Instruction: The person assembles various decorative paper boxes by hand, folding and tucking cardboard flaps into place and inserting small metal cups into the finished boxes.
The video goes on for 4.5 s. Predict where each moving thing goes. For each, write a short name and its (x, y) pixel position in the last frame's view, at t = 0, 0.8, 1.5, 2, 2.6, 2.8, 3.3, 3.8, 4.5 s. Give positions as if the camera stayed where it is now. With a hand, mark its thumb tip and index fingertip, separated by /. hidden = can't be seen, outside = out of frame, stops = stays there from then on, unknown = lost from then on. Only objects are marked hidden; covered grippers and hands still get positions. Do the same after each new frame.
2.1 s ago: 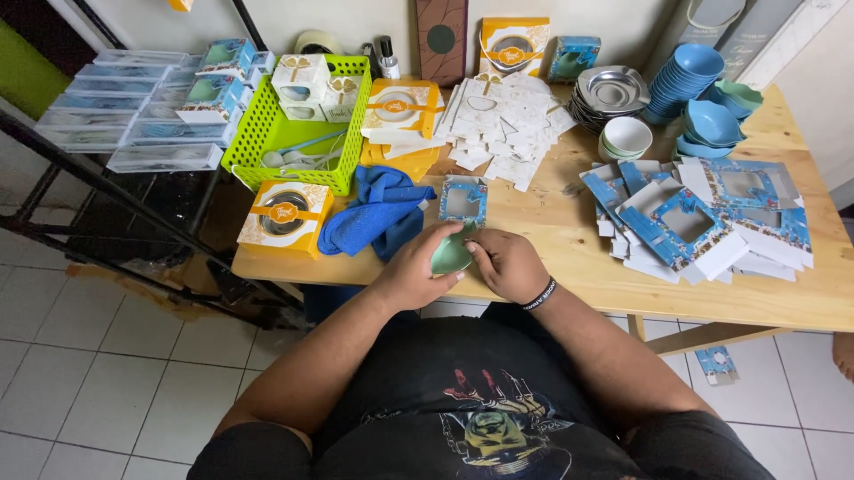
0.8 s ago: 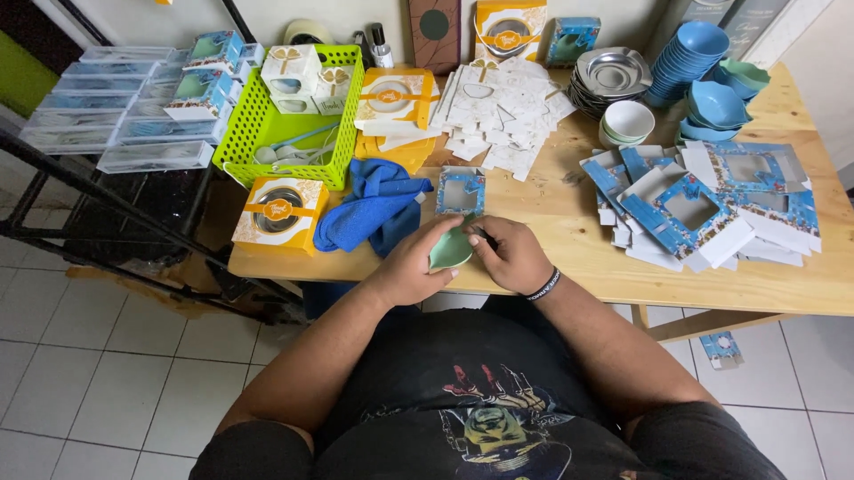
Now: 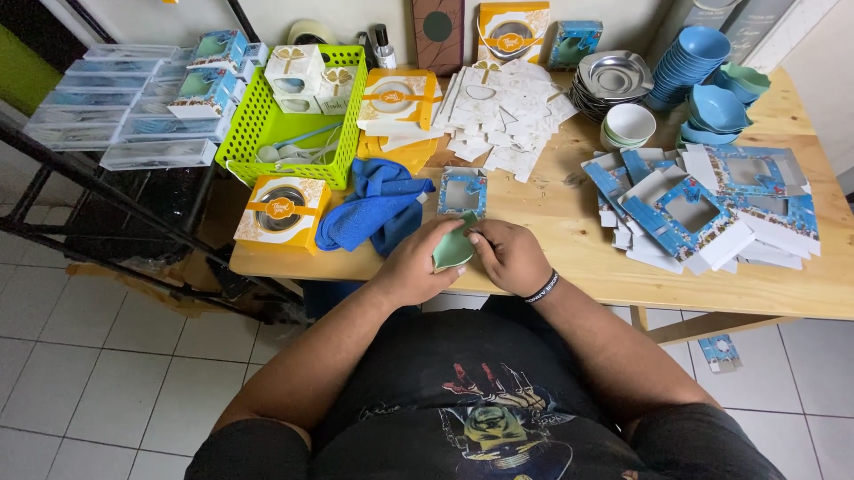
left hand: (463, 268)/(462, 219) (462, 260)/(451, 212) (463, 265)/(455, 213) (463, 268)/(458, 216) (464, 275)/(460, 215) (463, 274)/(455, 211) (455, 261)/(448, 209) (458, 258)/(451, 215) (459, 257)/(455, 219)

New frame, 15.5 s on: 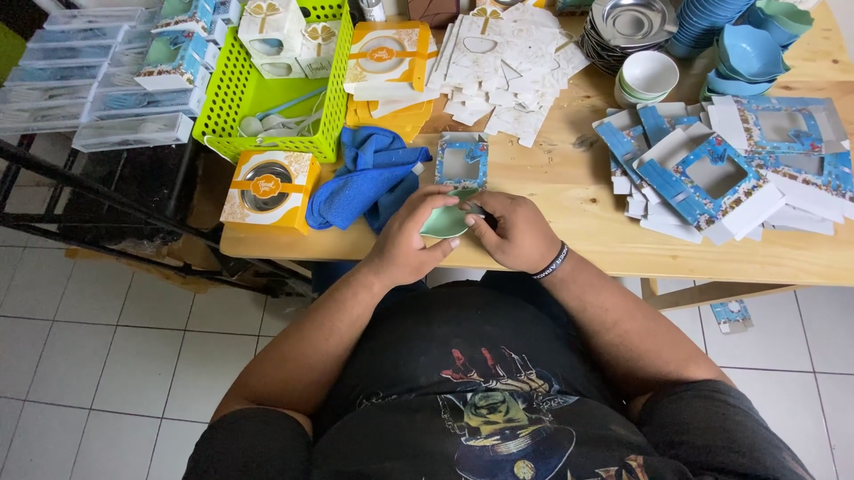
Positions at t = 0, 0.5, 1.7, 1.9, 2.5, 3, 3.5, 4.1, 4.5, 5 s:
left hand: (456, 237)/(456, 200) (456, 237)/(455, 200) (458, 239)/(457, 202) (458, 239)/(458, 202) (458, 242)/(458, 202) (458, 243)/(459, 203) (459, 243)/(459, 206) (459, 243)/(453, 216) (459, 244)/(450, 224) (461, 246)/(449, 226)

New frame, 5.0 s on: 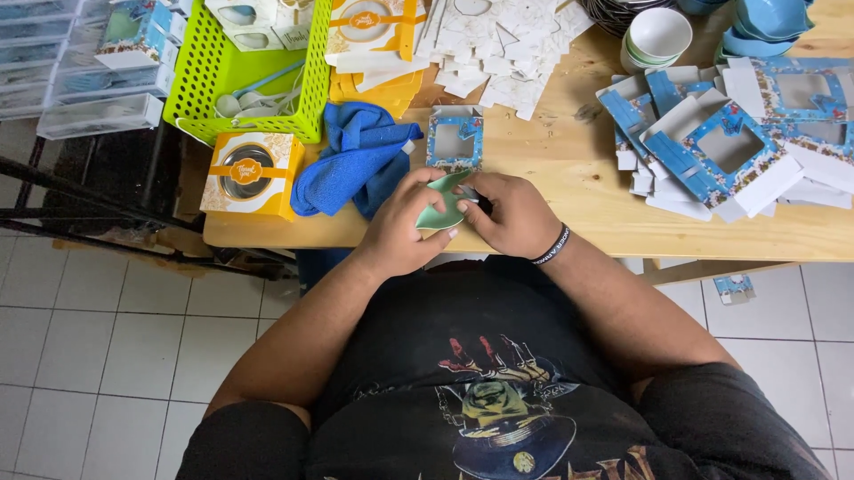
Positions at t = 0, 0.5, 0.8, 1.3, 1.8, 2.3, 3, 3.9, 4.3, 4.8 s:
right hand: (458, 198)/(457, 186) (459, 198)/(459, 184) (459, 198)/(458, 185) (461, 196)/(462, 183) (460, 197)/(460, 185) (462, 198)/(466, 185) (453, 215)/(448, 189) (457, 206)/(444, 182) (461, 198)/(453, 180) (466, 195)/(461, 182)

